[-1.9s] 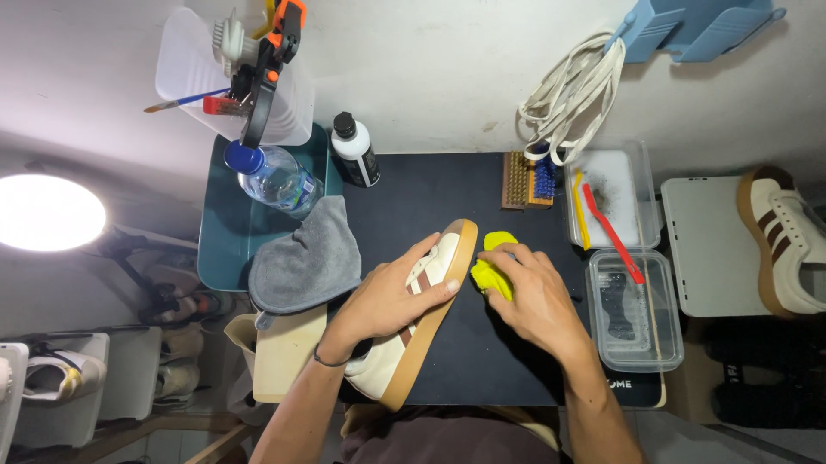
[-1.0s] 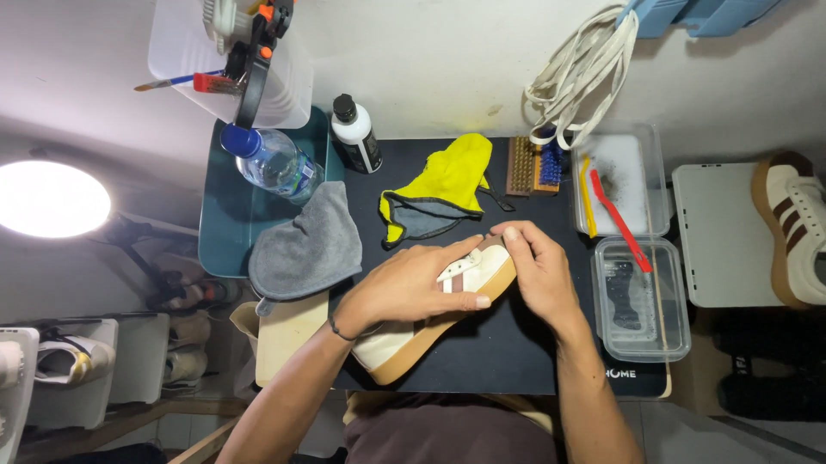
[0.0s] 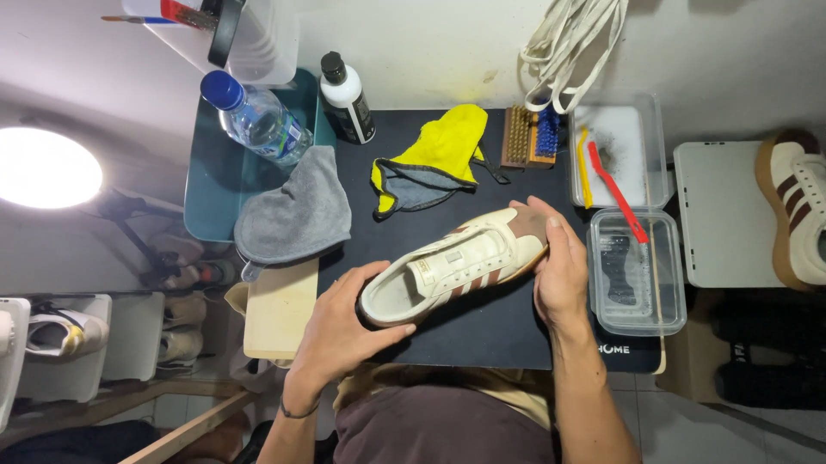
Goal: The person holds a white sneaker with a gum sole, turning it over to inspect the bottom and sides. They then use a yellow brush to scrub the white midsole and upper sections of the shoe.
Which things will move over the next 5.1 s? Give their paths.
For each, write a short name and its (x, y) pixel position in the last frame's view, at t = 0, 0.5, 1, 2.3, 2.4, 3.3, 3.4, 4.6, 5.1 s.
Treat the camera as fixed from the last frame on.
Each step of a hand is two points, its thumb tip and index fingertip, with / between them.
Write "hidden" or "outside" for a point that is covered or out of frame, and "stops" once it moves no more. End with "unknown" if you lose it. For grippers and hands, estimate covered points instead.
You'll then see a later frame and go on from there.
white sneaker with brown stripes and gum sole: (454, 267) (443, 257) (443, 255) (443, 261) (443, 260) (457, 257) (458, 257) (441, 272) (444, 267)
left hand: (409, 329)/(388, 266) (379, 276)/(375, 246) (356, 264)/(380, 235) (363, 264)/(389, 245) (368, 270)/(387, 245) (440, 300)/(402, 271) (431, 290)/(403, 283) (502, 250)/(495, 179) (510, 255)/(504, 182)
right hand: (553, 220)/(529, 201) (535, 228)/(526, 211) (533, 228)/(527, 222) (505, 246)/(498, 229) (506, 249)/(497, 229) (545, 239)/(538, 218) (549, 238)/(539, 219) (500, 240)/(539, 186) (587, 212)/(573, 203)

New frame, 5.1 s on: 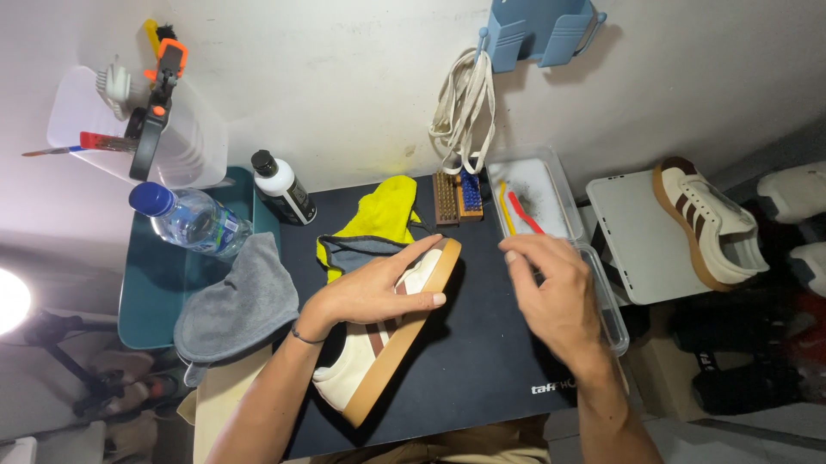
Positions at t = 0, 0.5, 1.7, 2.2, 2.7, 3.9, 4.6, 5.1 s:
white sneaker with brown stripes and gum sole: (390, 330) (386, 331) (387, 336) (387, 342) (396, 338) (398, 338) (398, 335) (414, 341)
yellow toothbrush-style brush: (505, 210) (505, 210) (505, 210) (529, 223) (534, 245) (539, 242) (575, 261) (567, 312)
left hand: (446, 307)/(434, 240) (451, 313)/(438, 241) (446, 321)/(436, 247) (451, 323)/(440, 241) (464, 315)/(454, 235) (464, 314)/(451, 236) (461, 312)/(454, 239) (475, 322)/(487, 251)
right hand: (510, 254)/(496, 248) (538, 225)/(535, 221) (513, 223)/(510, 210) (542, 233)/(534, 220) (544, 254)/(534, 243) (554, 270)/(543, 242) (595, 291)/(581, 264) (582, 332)/(572, 309)

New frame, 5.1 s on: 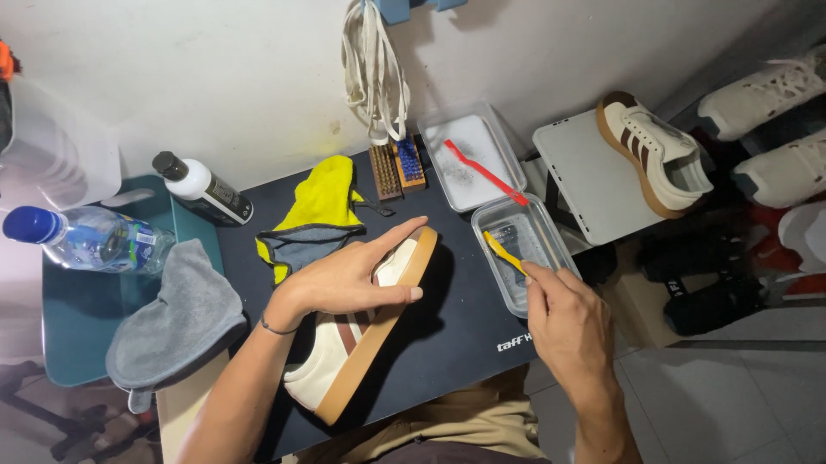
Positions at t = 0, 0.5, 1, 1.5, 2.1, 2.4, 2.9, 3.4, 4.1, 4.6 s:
white sneaker with brown stripes and gum sole: (361, 325) (358, 325) (359, 325) (362, 329) (314, 340) (295, 346) (293, 343) (302, 351) (302, 342) (300, 342)
yellow toothbrush-style brush: (521, 267) (523, 264) (523, 279) (530, 283) (453, 294) (418, 278) (405, 271) (427, 266) (430, 270) (433, 267)
left hand: (419, 294)/(426, 219) (418, 310)/(413, 218) (415, 308)/(413, 220) (418, 314)/(420, 227) (362, 340)/(383, 247) (345, 337)/(348, 254) (336, 345)/(314, 277) (340, 360)/(321, 288) (344, 347)/(320, 297) (373, 345)/(313, 296)
right hand: (536, 285)/(524, 263) (537, 282)/(529, 259) (543, 307)/(536, 292) (553, 315)/(541, 298) (468, 313)/(462, 301) (441, 291)/(420, 276) (395, 275)/(400, 274) (387, 276)/(413, 275) (379, 283)/(406, 288) (383, 277)/(405, 284)

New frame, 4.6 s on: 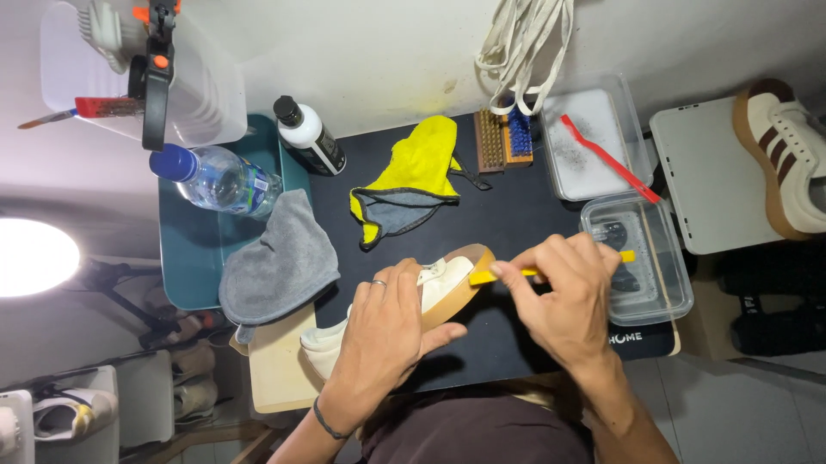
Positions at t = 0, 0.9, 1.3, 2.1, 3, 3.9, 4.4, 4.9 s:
yellow toothbrush-style brush: (551, 267) (532, 276) (561, 255) (538, 278) (557, 261) (538, 261) (551, 270) (559, 275)
left hand: (470, 329)/(413, 269) (426, 297)/(409, 296) (427, 298)/(419, 286) (424, 299)/(412, 296) (421, 296)/(409, 294) (423, 299)/(409, 299) stops
right hand: (493, 266)/(517, 278) (476, 283)/(501, 293) (505, 247)/(526, 263) (477, 275)/(502, 292) (504, 248)/(524, 265) (481, 264)/(501, 274) (488, 261)/(511, 276) (492, 259)/(518, 276)

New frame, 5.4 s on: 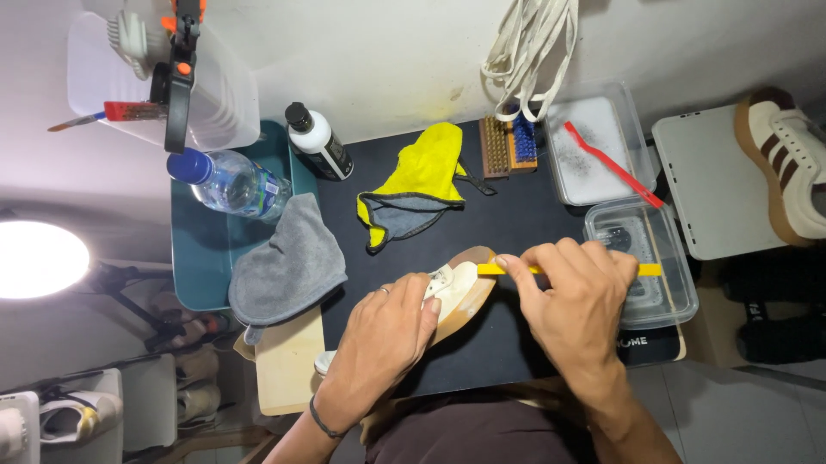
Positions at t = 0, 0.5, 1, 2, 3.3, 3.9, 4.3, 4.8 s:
yellow toothbrush-style brush: (568, 269) (561, 280) (551, 279) (546, 250) (526, 293) (546, 281) (515, 298) (528, 272)
left hand: (434, 301)/(422, 297) (429, 301)/(417, 301) (420, 292)/(410, 290) (419, 292)/(409, 290) (432, 301)/(419, 301) (424, 297)/(414, 296) stops
right hand: (501, 256)/(527, 272) (495, 267)/(519, 282) (497, 264)/(511, 281) (495, 243)/(515, 257) (459, 294)/(490, 305) (480, 276)/(511, 290) (455, 301)/(483, 312) (474, 275)/(500, 289)

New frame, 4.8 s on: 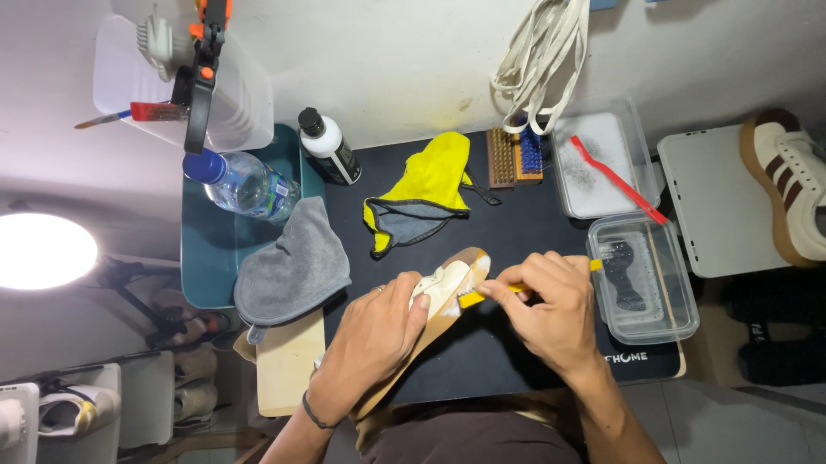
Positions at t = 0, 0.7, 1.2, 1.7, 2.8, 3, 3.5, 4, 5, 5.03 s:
yellow toothbrush-style brush: (530, 282) (541, 271) (537, 290) (535, 309) (547, 292) (527, 303) (520, 319) (531, 313) (550, 283) (541, 290)
right hand: (477, 283)/(502, 298) (485, 270)/(509, 282) (473, 283)/(502, 300) (472, 296)/(496, 315) (490, 282)/(513, 297) (468, 302)/(493, 315) (459, 314)/(486, 327) (468, 307)/(494, 320) (501, 269)/(520, 286) (492, 279)/(513, 295)

